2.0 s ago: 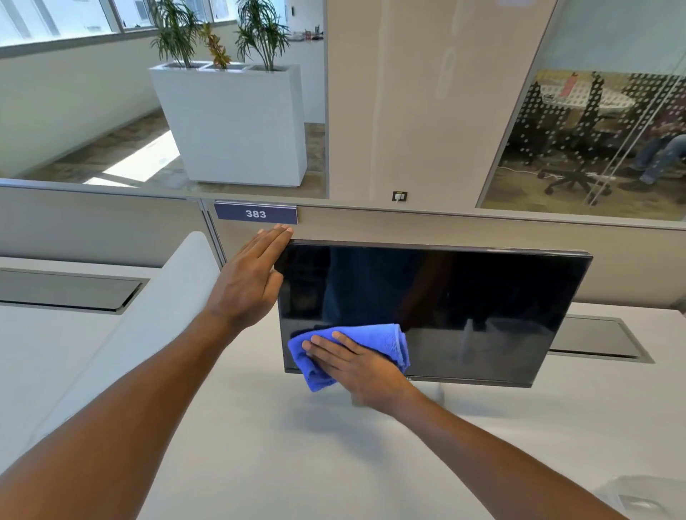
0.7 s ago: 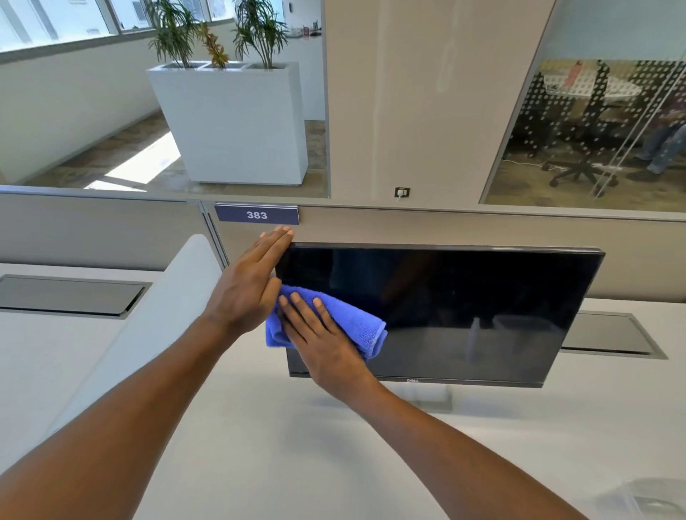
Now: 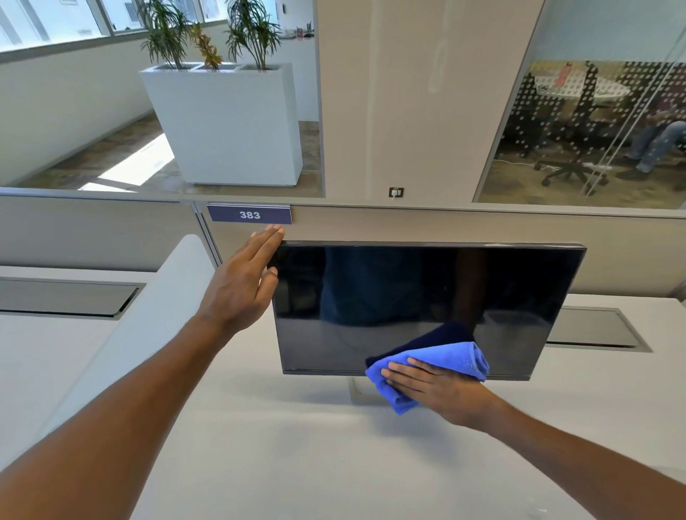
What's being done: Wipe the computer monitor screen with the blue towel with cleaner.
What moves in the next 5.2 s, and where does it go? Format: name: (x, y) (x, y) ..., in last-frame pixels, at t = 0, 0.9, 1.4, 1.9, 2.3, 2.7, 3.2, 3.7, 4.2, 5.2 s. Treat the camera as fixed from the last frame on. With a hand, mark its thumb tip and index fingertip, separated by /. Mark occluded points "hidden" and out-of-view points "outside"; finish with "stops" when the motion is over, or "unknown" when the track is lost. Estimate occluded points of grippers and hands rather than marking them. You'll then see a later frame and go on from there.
blue microfiber towel: (427, 370) (343, 360) (464, 281) (496, 292) (374, 294) (393, 328) (497, 325) (391, 357) (441, 369) (392, 366)
left hand: (269, 267)/(276, 230) (272, 267)/(277, 230) (272, 265)/(276, 229) (274, 266)/(276, 227) (280, 261)/(275, 230) (317, 265)/(313, 231) stops
right hand: (427, 382)/(390, 364) (340, 377)/(309, 353) (463, 292)/(460, 249) (468, 298)/(503, 264) (359, 311)/(351, 267) (386, 342)/(364, 308) (486, 351)/(512, 307) (385, 382)/(365, 337) (441, 393)/(431, 344) (370, 404)/(399, 366)

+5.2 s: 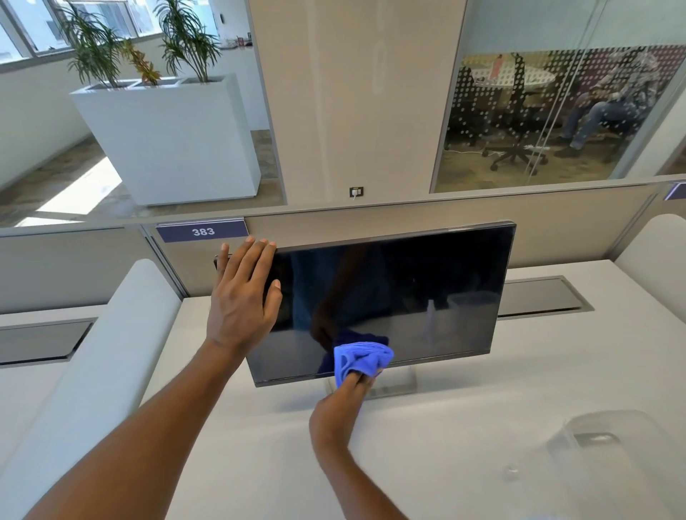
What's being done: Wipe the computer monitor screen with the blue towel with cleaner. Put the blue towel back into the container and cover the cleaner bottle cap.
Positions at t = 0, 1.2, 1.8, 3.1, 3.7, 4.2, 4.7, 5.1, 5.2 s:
blue microfiber towel: (361, 361) (377, 481) (494, 489) outside outside outside stops
left hand: (271, 278)/(266, 243) (269, 279)/(262, 241) (335, 365)/(328, 331) outside/(426, 511) outside/(424, 511) outside/(426, 513) outside/(490, 502) outside/(546, 505) outside/(548, 513)
right hand: (345, 401)/(368, 360) (380, 410)/(362, 412) (467, 409)/(448, 409) (623, 491)/(599, 469) (612, 494)/(608, 453) (623, 497)/(610, 471) (597, 470)/(586, 463) (565, 474)/(550, 466) (561, 481)/(545, 477)

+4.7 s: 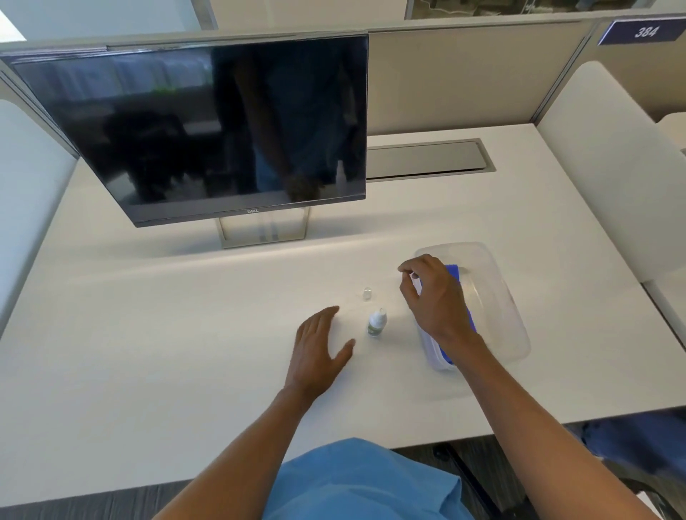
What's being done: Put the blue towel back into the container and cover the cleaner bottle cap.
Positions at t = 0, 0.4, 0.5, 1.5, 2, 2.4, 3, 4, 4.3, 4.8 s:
small white cleaner spray bottle: (376, 323) (376, 323) (371, 321) (333, 325) (334, 322) (333, 323) (332, 322) (399, 296) (499, 311) (504, 335)
small clear bottle cap: (367, 294) (367, 294) (367, 294) (377, 289) (344, 301) (338, 315) (338, 312) (414, 287) (520, 304) (520, 328)
left hand: (353, 340)/(337, 309) (384, 327)/(377, 308) (379, 324)/(376, 313) (347, 329)/(337, 302) (343, 322)/(342, 311) (342, 324)/(344, 316) (341, 322)/(342, 317) (336, 330)/(328, 304) stops
right hand: (410, 277)/(405, 272) (393, 285)/(386, 281) (391, 291)/(382, 290) (373, 291)/(374, 283) (345, 306)/(339, 291) (340, 314)/(334, 309) (336, 316)/(338, 303) (404, 298)/(411, 293) (500, 313)/(510, 306) (512, 335)/(516, 332)

